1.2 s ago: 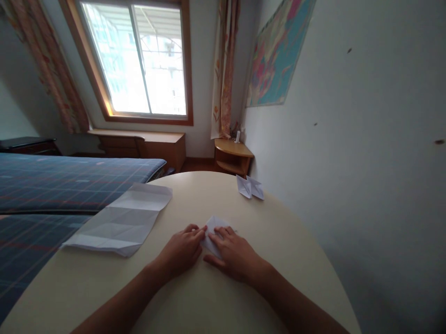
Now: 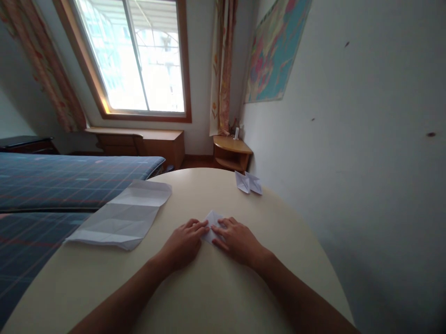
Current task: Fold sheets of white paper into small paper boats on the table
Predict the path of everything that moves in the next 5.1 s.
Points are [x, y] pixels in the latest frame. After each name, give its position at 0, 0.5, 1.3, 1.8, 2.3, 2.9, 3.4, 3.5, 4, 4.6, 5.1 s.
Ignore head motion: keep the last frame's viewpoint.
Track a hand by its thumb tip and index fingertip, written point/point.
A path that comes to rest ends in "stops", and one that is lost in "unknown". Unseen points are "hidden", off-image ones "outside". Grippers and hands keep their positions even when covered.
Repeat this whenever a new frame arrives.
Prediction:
folded white paper boat: [213, 227] [217, 228] [214, 227] [213, 232] [217, 232] [214, 229] [212, 230] [212, 231] [212, 231] [213, 217] [213, 221]
left hand: [197, 239]/[212, 230] [194, 232]/[203, 235] [197, 234]/[205, 234] [196, 239]/[209, 238] [196, 234]/[205, 230] [195, 230]/[201, 228] [196, 230]/[201, 230] [196, 230]/[201, 230] [196, 230]/[201, 229] [196, 225]/[201, 221] [196, 219]/[194, 222]
right hand: [213, 240]/[210, 227] [230, 227]/[232, 231] [214, 239]/[221, 219] [209, 241]/[208, 222] [218, 234]/[221, 214] [228, 225]/[225, 221] [224, 218]/[223, 212] [223, 216]/[222, 211] [224, 226]/[218, 218] [228, 209]/[230, 213] [222, 218]/[223, 219]

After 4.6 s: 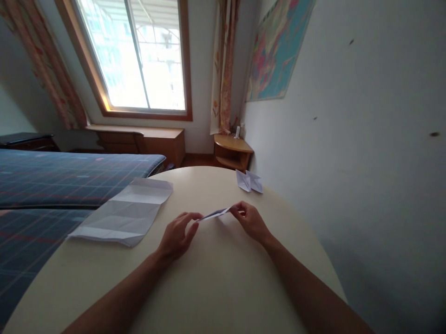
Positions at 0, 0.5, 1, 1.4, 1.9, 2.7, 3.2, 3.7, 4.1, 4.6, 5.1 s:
folded white paper boat: [215, 214] [214, 218] [215, 224] [213, 226] [213, 222] [211, 229] [211, 224] [211, 225] [213, 220] [215, 216] [214, 208]
left hand: [197, 222]/[202, 219] [198, 216]/[195, 219] [196, 218]/[203, 216] [198, 218]/[201, 218] [201, 222]/[204, 220] [207, 228]/[208, 230] [205, 225]/[206, 227] [207, 226]/[208, 228] [201, 222]/[201, 223] [198, 218]/[198, 217] [195, 216]/[196, 216]
right hand: [230, 207]/[231, 211] [224, 216]/[224, 217] [229, 220]/[221, 216] [229, 223]/[218, 218] [219, 221]/[217, 218] [213, 228]/[214, 230] [217, 224]/[217, 227] [215, 226]/[215, 227] [226, 216]/[226, 220] [232, 209]/[233, 211] [224, 211]/[230, 195]

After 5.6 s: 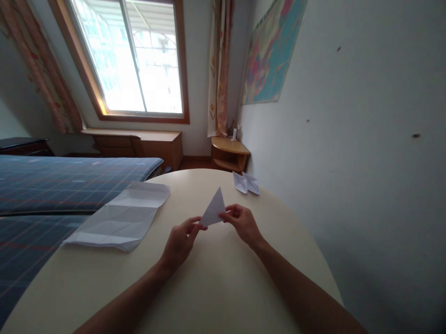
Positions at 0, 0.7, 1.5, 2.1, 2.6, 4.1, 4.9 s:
folded white paper boat: [215, 210] [210, 219] [208, 221] [208, 220] [207, 219] [210, 223] [204, 229]
right hand: [219, 214]/[222, 212] [219, 224]/[219, 220] [204, 239]/[211, 214] [208, 235]/[213, 215] [213, 227]/[212, 210] [208, 234]/[211, 214] [206, 238]/[208, 234]

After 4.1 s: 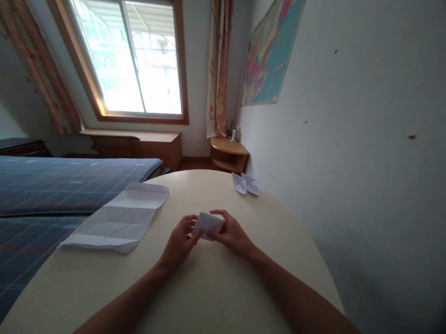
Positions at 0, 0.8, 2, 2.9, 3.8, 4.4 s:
left hand: [204, 228]/[199, 220] [200, 222]/[196, 224] [204, 226]/[203, 226] [196, 218]/[195, 217] [201, 224]/[199, 221] [200, 225]/[202, 225]
right hand: [207, 235]/[209, 215] [205, 240]/[206, 235] [213, 219]/[213, 224] [214, 219]/[213, 224] [212, 225]/[211, 211] [211, 225]/[210, 221]

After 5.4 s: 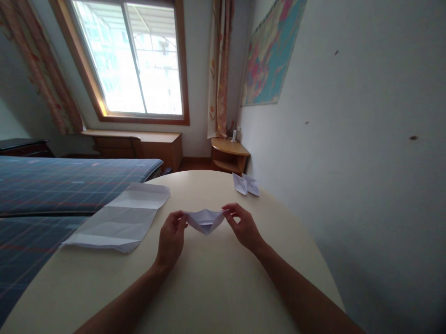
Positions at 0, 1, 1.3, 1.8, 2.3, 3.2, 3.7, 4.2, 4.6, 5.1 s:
folded white paper boat: [206, 221] [210, 227] [210, 225] [208, 224] [205, 225] [204, 226] [204, 225] [203, 224] [204, 226] [208, 230]
left hand: [187, 214]/[186, 214] [194, 222]/[194, 221] [191, 220]/[191, 218] [192, 220]/[190, 217] [200, 226]/[195, 218] [201, 225]/[197, 222] [200, 225]/[198, 225] [198, 223]/[196, 221] [202, 227]/[201, 227] [205, 232]/[205, 222]
right hand: [225, 213]/[222, 210] [211, 244]/[211, 208] [215, 237]/[211, 213] [216, 232]/[213, 215] [212, 229]/[212, 222] [213, 229]/[211, 225] [215, 229]/[213, 228] stops

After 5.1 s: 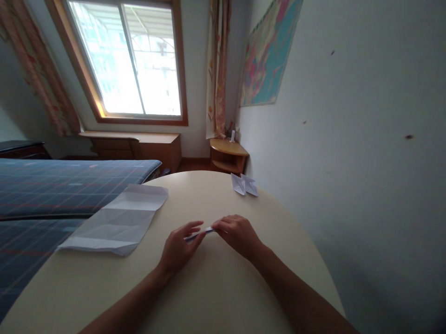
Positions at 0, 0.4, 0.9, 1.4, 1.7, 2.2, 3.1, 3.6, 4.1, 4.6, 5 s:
folded white paper boat: [206, 231] [209, 231] [211, 233] [213, 232] [213, 232] [210, 232] [200, 218] [208, 225] [203, 226] [203, 224] [213, 199]
left hand: [204, 233]/[203, 223] [205, 235]/[210, 230] [206, 238]/[208, 230] [205, 237]/[210, 230] [207, 237]/[211, 231] [198, 229]/[204, 223] [190, 220]/[195, 220] [202, 228]/[207, 226] [196, 229]/[190, 216] [190, 230]/[190, 219] [191, 232]/[193, 227]
right hand: [214, 230]/[212, 230] [219, 230]/[216, 229] [220, 228]/[217, 228] [228, 225]/[221, 223] [228, 223]/[224, 225] [224, 233]/[212, 219] [210, 225]/[226, 198] [211, 221]/[212, 211] [199, 254]/[207, 211] [215, 243]/[213, 243] [223, 212]/[222, 212]

